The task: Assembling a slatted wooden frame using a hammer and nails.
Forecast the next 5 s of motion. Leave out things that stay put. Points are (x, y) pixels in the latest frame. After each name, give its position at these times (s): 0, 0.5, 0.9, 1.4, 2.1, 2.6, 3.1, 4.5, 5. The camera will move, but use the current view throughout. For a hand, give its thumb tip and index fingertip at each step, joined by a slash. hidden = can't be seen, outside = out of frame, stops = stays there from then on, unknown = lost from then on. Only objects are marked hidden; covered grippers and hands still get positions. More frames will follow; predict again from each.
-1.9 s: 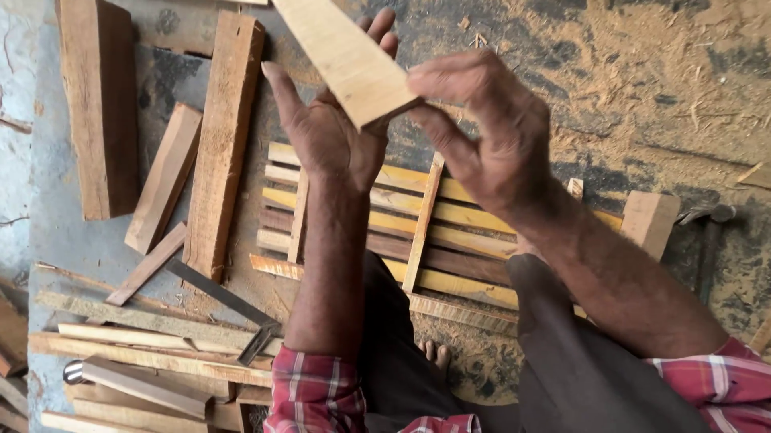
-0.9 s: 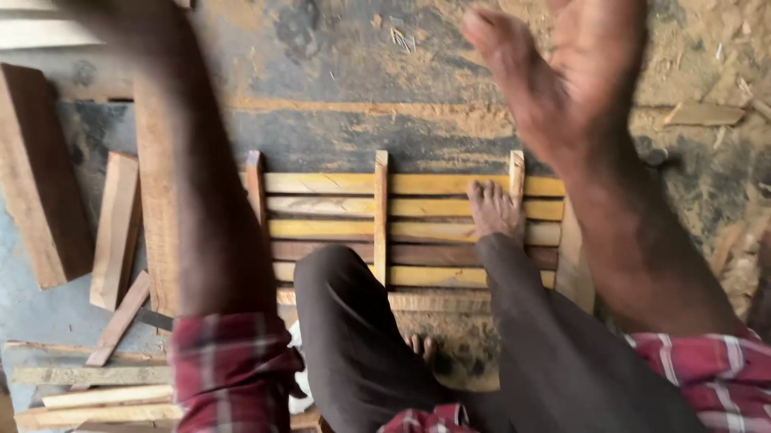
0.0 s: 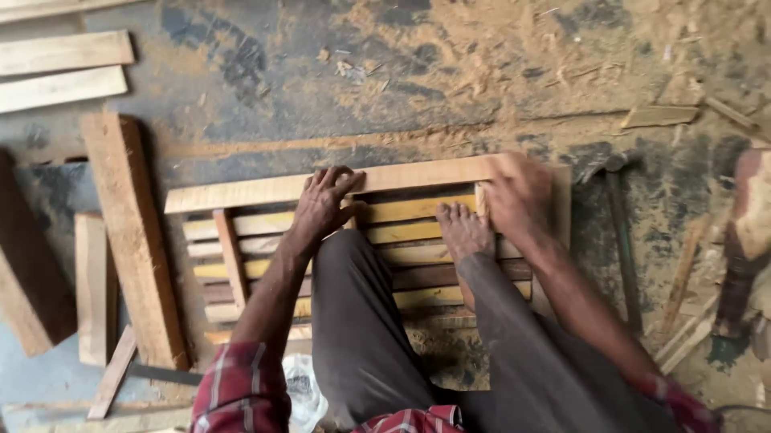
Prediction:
long pale wooden plank: (343, 182) (356, 181) (351, 175) (188, 33) (316, 192) (341, 183) (354, 182) (363, 174) (363, 174)
claw hammer: (618, 210) (618, 210) (618, 210) (618, 210) (618, 210) (618, 210) (618, 210) (605, 186) (618, 188)
thick wooden block: (557, 235) (544, 247) (542, 241) (541, 225) (541, 225) (545, 242) (541, 233) (543, 210) (543, 210)
left hand: (361, 202)/(357, 171) (374, 195)/(383, 169) (372, 201)/(382, 168) (152, 102)/(177, 76) (303, 208)/(308, 221) (353, 204)/(353, 174) (364, 205)/(364, 175) (374, 97)/(377, 83) (367, 86)/(358, 89)
right hand: (485, 191)/(486, 163) (543, 222)/(568, 205) (538, 223)/(561, 202) (497, 187)/(519, 146) (474, 201)/(469, 171) (534, 234)/(572, 207) (529, 224)/(557, 200) (602, 231)/(617, 220) (608, 232)/(619, 225)

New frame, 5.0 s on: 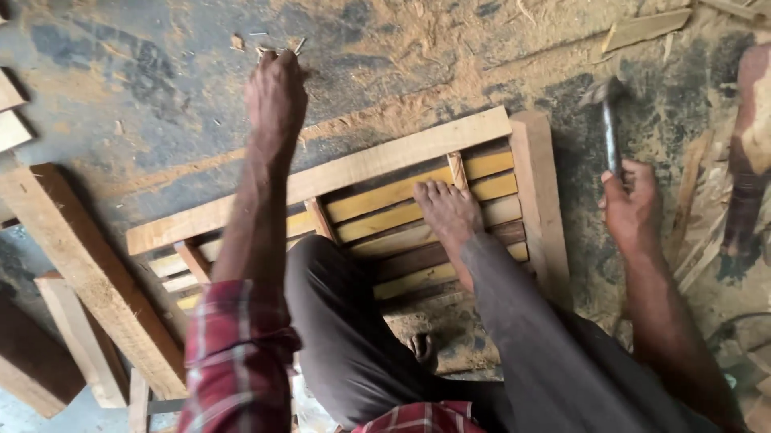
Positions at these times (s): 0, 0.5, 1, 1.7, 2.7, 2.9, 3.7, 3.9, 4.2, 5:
claw hammer: (612, 144) (537, 156) (485, 155) (602, 143) (554, 140) (498, 148) (482, 124) (494, 113) (489, 147) (489, 129)
left hand: (303, 61)/(294, 66) (441, 148)/(439, 142) (444, 153)/(440, 150) (434, 168)/(424, 132) (432, 172)/(422, 136) (430, 172)/(421, 136) (426, 172)/(417, 140) stops
right hand: (605, 174)/(615, 163) (551, 196)/(558, 158) (519, 194)/(509, 158) (605, 180)/(616, 143) (562, 193)/(566, 152) (519, 197)/(517, 155) (518, 184)/(509, 139) (526, 175)/(521, 137) (506, 183)/(504, 144) (515, 185)/(516, 143)

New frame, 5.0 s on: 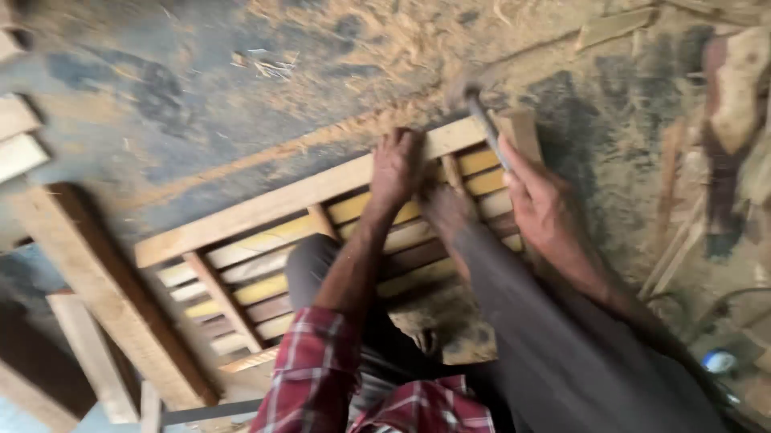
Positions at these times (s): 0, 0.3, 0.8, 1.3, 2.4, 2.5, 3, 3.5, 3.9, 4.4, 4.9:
claw hammer: (490, 132) (489, 150) (475, 165) (522, 167) (433, 175) (394, 189) (190, 269) (186, 282) (193, 260) (189, 280) (177, 254)
small steel nail: hidden hidden hidden hidden hidden (149, 298) (132, 316) (134, 313) (139, 320) stops
left hand: (430, 172)/(424, 142) (436, 173)/(423, 134) (438, 172)/(424, 127) (362, 105)/(351, 86) (182, 274)/(179, 271) (188, 277)/(188, 274) (191, 285)/(190, 283) (197, 284)/(192, 282) (186, 292)/(194, 300) (193, 291)/(202, 300) (201, 291)/(210, 301)
right hand: (518, 186)/(517, 145) (506, 200)/(495, 164) (497, 207)/(493, 169) (530, 199)/(534, 160) (457, 208)/(443, 170) (419, 219)/(401, 183) (231, 275)/(196, 262) (216, 281)/(180, 272) (226, 267)/(193, 252) (225, 282)/(190, 272) (223, 273)/(192, 262)

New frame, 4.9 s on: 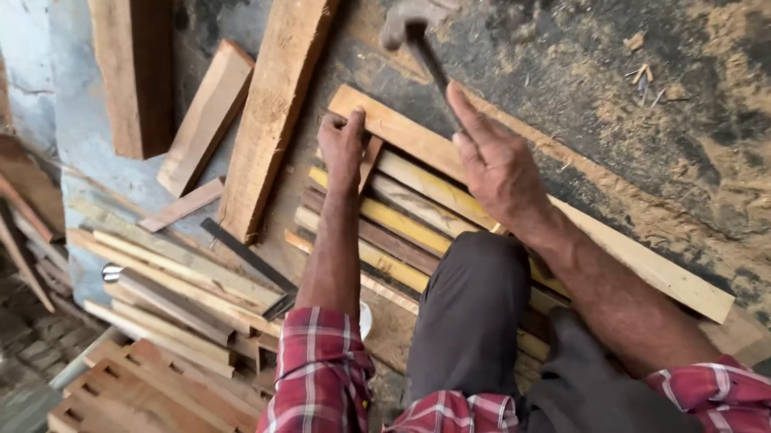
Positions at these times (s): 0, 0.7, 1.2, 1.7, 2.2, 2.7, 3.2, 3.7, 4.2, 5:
claw hammer: (441, 82) (450, 41) (438, 92) (432, 81) (422, 143) (441, 78) (425, 138) (403, 115) (410, 136) outside
left hand: (360, 111)/(353, 125) (358, 110)/(353, 125) (358, 110)/(351, 124) (360, 111)/(354, 126) (357, 105)/(350, 121) (366, 111)/(359, 121) (368, 98)/(364, 111) (365, 117)/(359, 131) (342, 145)/(330, 131) (664, 63)/(665, 35)
right hand: (453, 146)/(443, 106) (459, 126)/(455, 77) (456, 147)/(450, 98) (457, 149)/(444, 107) (454, 169)/(438, 127) (459, 152)/(452, 105) (464, 166)/(444, 128) (456, 179)/(435, 140) (449, 181)/(426, 146) outside

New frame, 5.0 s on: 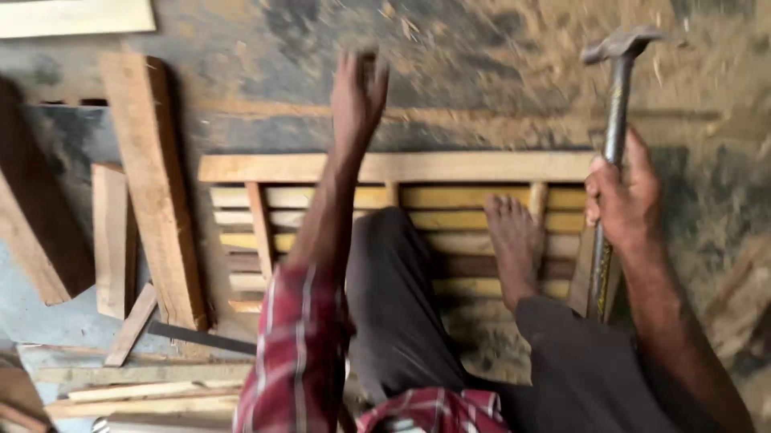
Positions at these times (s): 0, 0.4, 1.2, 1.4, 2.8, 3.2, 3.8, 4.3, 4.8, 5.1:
claw hammer: (616, 126) (623, 166) (556, 165) (542, 168) (429, 156) (425, 147) (430, 161) (432, 181) (513, 169) (531, 171)
small steel nail: hidden hidden hidden (392, 143) (397, 175) hidden hidden hidden hidden hidden
left hand: (382, 74)/(369, 59) (398, 21)/(392, 8) (380, 40)/(386, 48) (393, 136)/(392, 135) (366, 146)/(364, 137) (368, 146)/(363, 135) (358, 143)/(351, 127) (347, 144)/(343, 137) (397, 57)/(387, 48) (387, 36)/(374, 18)
right hand: (592, 164)/(610, 127) (612, 206)/(622, 171) (551, 204)/(556, 169) (545, 207)/(546, 175) (457, 209)/(440, 170) (453, 189)/(435, 167) (448, 199)/(425, 163) (439, 200)/(420, 168) (520, 201)/(522, 161) (542, 207)/(543, 170)

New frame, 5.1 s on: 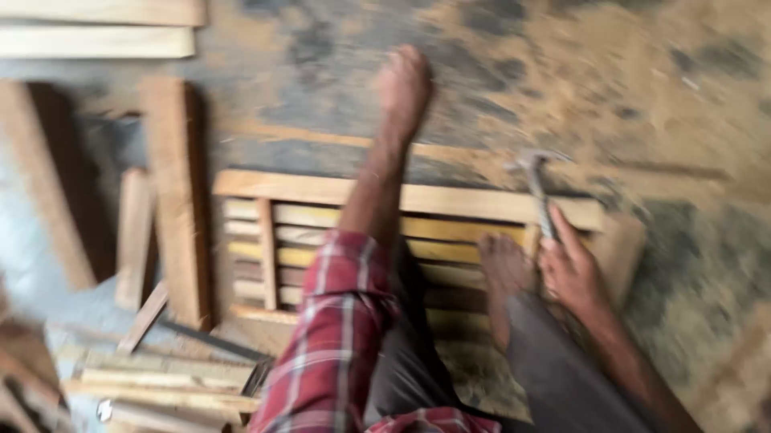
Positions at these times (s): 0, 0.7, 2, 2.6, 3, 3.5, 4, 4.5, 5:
claw hammer: (543, 210) (414, 208) (262, 168) (286, 172) (288, 205) (260, 184) (252, 185) (269, 176) (262, 211)
left hand: (418, 60)/(407, 42) (237, 194)/(241, 198) (249, 217)/(233, 200) (261, 225)/(231, 205) (258, 216)/(232, 199) (251, 212)/(225, 195) (240, 218)/(207, 201) (238, 215)/(209, 202) (242, 208)/(207, 199)
right hand: (550, 248)/(556, 211) (421, 234)/(415, 194) (289, 213)/(265, 189) (307, 211)/(286, 184) (313, 218)/(285, 191) (292, 216)/(256, 194) (295, 209)/(255, 193) (300, 218)/(268, 194) (301, 225)/(278, 200)

